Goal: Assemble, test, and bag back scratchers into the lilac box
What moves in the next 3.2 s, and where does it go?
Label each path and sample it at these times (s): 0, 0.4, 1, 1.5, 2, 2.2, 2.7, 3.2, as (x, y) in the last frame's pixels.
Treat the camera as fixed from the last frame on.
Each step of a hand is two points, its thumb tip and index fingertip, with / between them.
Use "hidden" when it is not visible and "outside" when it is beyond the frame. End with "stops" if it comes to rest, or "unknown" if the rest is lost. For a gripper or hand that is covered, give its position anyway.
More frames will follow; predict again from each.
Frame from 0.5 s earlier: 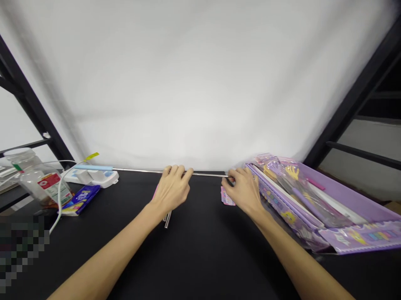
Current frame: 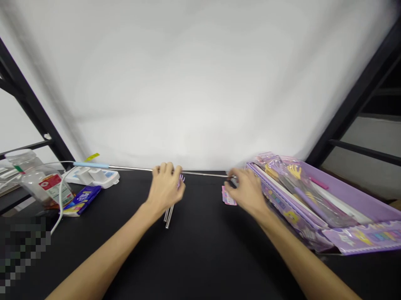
blue-handled telescopic back scratcher: (157, 170) (197, 171) (198, 181) (191, 167) (170, 171) (175, 172) (201, 171) (205, 183)
left hand: (183, 179)/(182, 174) (170, 173)/(172, 165) (189, 193)/(198, 180) (146, 169)/(147, 165) (181, 179)/(183, 176) (167, 174)/(167, 172) (167, 173)/(170, 165) (188, 192)/(191, 186)
right hand: (227, 183)/(226, 180) (238, 177)/(239, 178) (208, 192)/(199, 182) (245, 173)/(251, 179) (239, 176)/(245, 182) (250, 176)/(256, 181) (240, 178)/(244, 182) (215, 197)/(205, 184)

